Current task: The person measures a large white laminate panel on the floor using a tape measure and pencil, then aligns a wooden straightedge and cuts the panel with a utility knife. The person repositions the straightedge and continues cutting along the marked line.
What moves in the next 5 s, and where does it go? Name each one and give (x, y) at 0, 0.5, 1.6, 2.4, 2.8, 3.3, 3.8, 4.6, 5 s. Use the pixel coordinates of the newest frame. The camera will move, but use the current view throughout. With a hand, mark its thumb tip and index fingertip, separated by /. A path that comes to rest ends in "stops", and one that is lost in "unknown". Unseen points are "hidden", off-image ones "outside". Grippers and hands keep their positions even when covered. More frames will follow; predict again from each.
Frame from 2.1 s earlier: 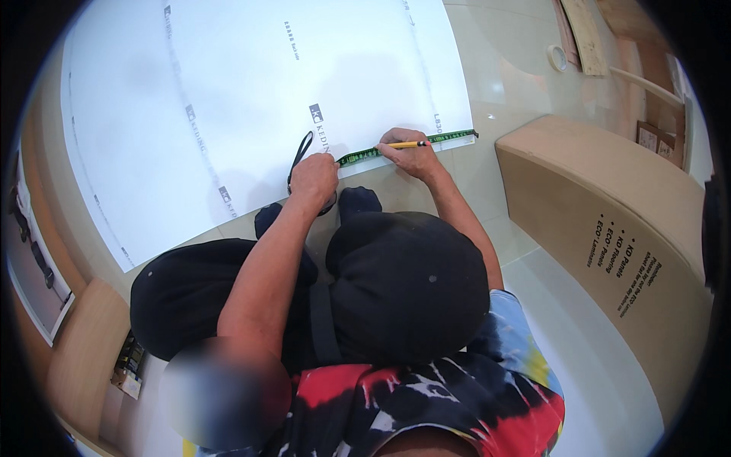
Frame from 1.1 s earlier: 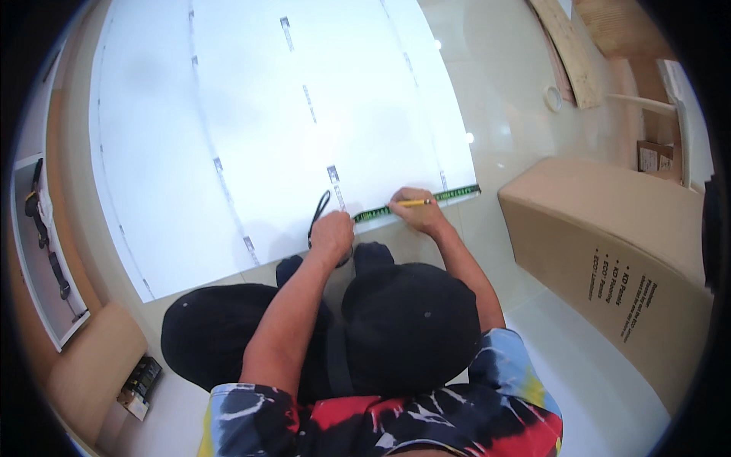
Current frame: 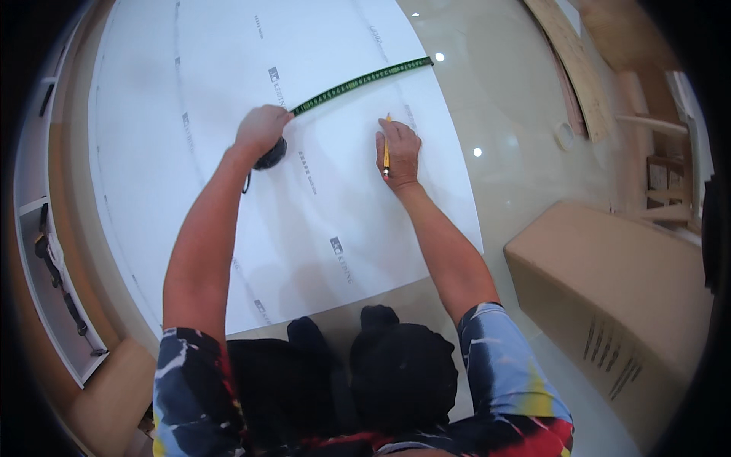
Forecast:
black tape measure with green blade: (271, 153) (257, 121) (287, 154) (332, 282) (408, 288) (507, 318) (504, 325) stops
yellow pencil: (387, 149) (383, 152) (386, 153) (354, 267) (427, 296) (505, 328) (498, 326) (485, 322) (485, 322)
left hand: (290, 115)/(284, 119) (278, 92)/(272, 96) (293, 116)/(289, 125) (321, 254)/(323, 239) (305, 260)/(299, 230) (275, 289)/(276, 281) (203, 319)/(208, 304) (282, 410)/(276, 406) outside
right hand: (381, 141)/(385, 125) (378, 146)/(383, 128) (379, 145)/(387, 125) (332, 257)/(317, 248) (403, 287)/(422, 262) (503, 311)/(519, 319) (480, 313)/(482, 318) (375, 422)/(395, 404) outside

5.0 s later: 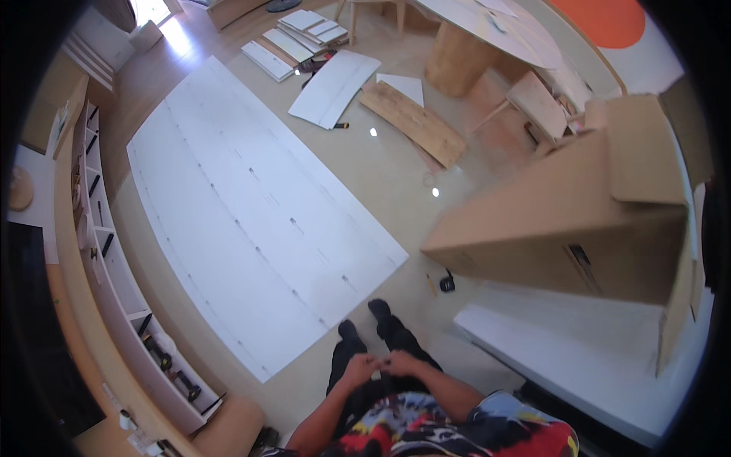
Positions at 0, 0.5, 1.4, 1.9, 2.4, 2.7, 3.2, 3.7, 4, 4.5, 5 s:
wide plywood board with white edge: hidden hidden outside outside outside outside outside outside (485, 446) (500, 423) (466, 386)
left hand: (375, 360)/(373, 362) outside outside (439, 343)/(430, 339) (406, 332)/(402, 331) (394, 307)/(389, 305) (445, 388)/(441, 380) (446, 434)/(431, 431) (458, 434)/(450, 432) (389, 370)/(391, 369) (364, 327)/(366, 329)
right hand: (385, 365)/(388, 362) (432, 397)/(432, 397) outside outside outside outside outside outside outside outside outside

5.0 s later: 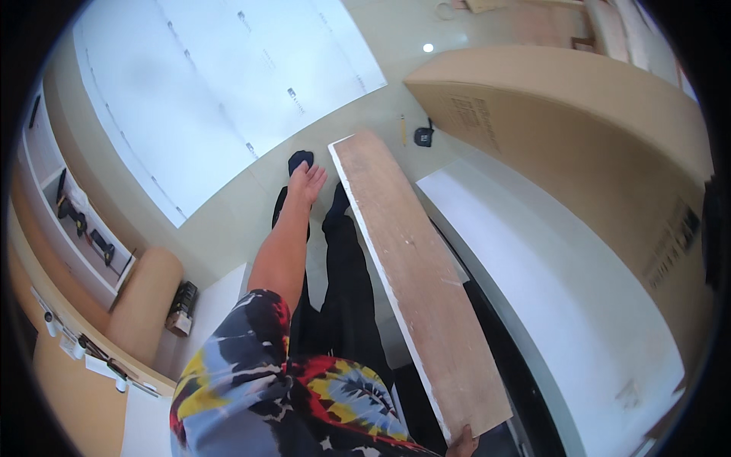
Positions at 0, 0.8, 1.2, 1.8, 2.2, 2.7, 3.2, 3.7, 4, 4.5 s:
large white laminate panel: (206, 74) (239, 62) (237, 48) (169, 6) (232, 49) (244, 75) (247, 47) (235, 61) (237, 57) (240, 54)
wide plywood board with white edge: (417, 274) (407, 239) (402, 223) (356, 162) (347, 138) (340, 133) (341, 112) (329, 137) (329, 121) (335, 121)
left hand: (305, 160)/(308, 163) (273, 140)/(284, 142) (261, 139)/(266, 136) (160, 121)/(163, 109) (246, 134)/(251, 134) (257, 149)/(268, 149) stops
right hand: (468, 425)/(466, 422) (467, 335)/(469, 339) (463, 329)/(466, 332) (445, 301)/(433, 311) (376, 189)/(375, 192) (339, 154)/(340, 158) (327, 118)/(325, 121) (332, 154)/(329, 156) (322, 124)/(320, 125) (325, 120)/(323, 121)

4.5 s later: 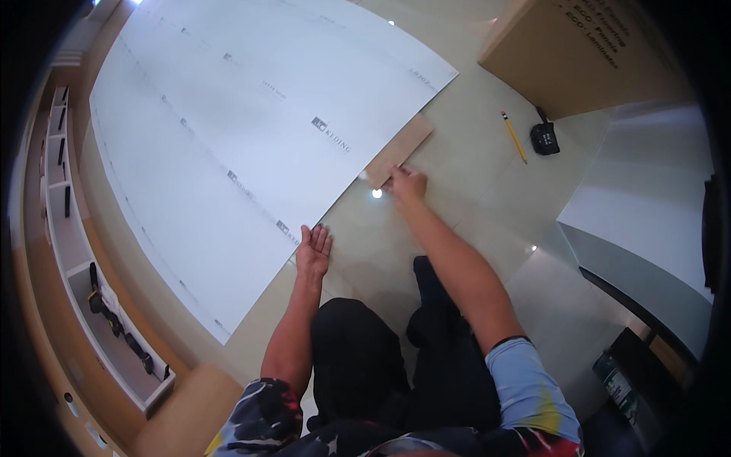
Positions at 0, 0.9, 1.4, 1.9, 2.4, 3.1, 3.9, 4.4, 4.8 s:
large white laminate panel: (240, 109) (233, 122) (226, 127) (128, 311) stops
wide plywood board with white edge: (397, 150) (385, 157) (381, 154) (391, 159) stops
left hand: (299, 226)/(313, 227) (303, 229)/(314, 231) (303, 227)/(314, 230) (315, 233)/(325, 233) (289, 337)/(296, 334) (344, 374)/(351, 368) outside outside outside
right hand: (386, 164)/(384, 168) (384, 166)/(381, 170) (385, 160)/(383, 166) (396, 184)/(401, 182) (481, 170)/(478, 171) (319, 165)/(319, 164) (274, 234)/(273, 228) (284, 237)/(285, 230) (286, 238)/(287, 231)

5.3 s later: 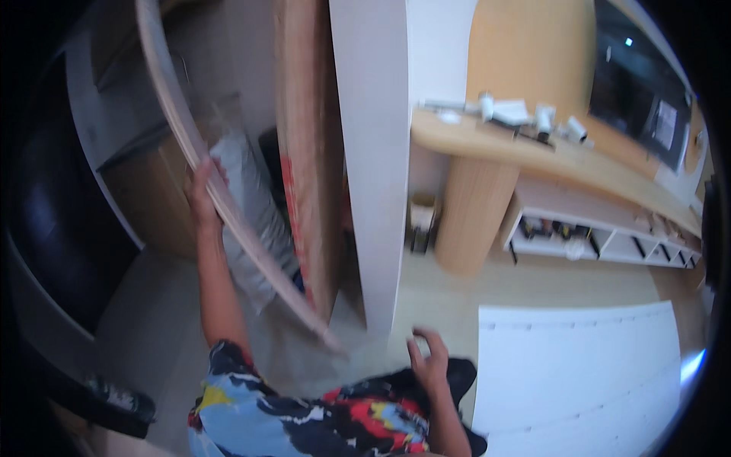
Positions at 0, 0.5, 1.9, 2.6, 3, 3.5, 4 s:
long narrow wooden straightedge: (206, 171) (245, 279) (626, 301) (682, 335) (665, 381) (610, 427) (590, 425)
left hand: (203, 165)/(211, 158) (132, 190)/(179, 144) unknown
right hand: (409, 345)/(417, 333) (343, 379)/(363, 337) (520, 440)/(528, 435) outside outside outside outside

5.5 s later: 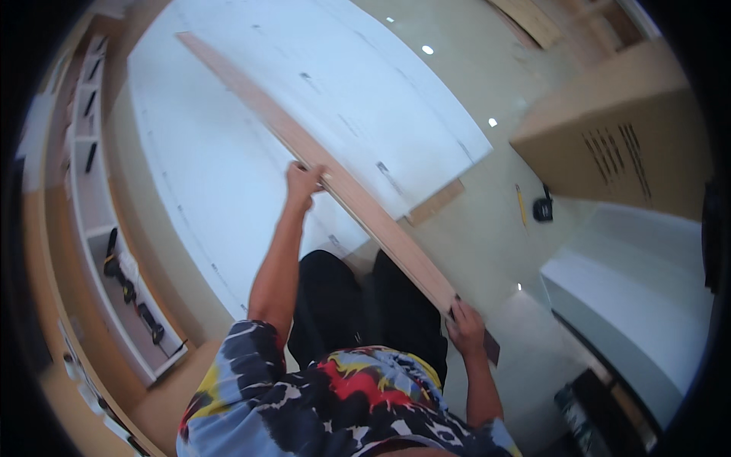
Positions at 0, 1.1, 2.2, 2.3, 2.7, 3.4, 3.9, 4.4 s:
long narrow wooden straightedge: (314, 158) (353, 148) (337, 121) (343, 124) (344, 109) (352, 112) (368, 125) (376, 143)
left hand: (322, 167)/(311, 166) (340, 140)/(329, 140) (333, 121)/(311, 111) (340, 120)/(316, 110) (335, 101)/(316, 90) (334, 99)/(316, 86) (336, 100)/(316, 85) (337, 89)/(310, 83)
right hand: (449, 322)/(453, 302) (442, 278)/(452, 267) (425, 249)/(438, 224) (433, 256)/(445, 232) (428, 230)/(437, 204) (422, 220)/(433, 196) (420, 217)/(432, 193) (416, 220)/(432, 197)

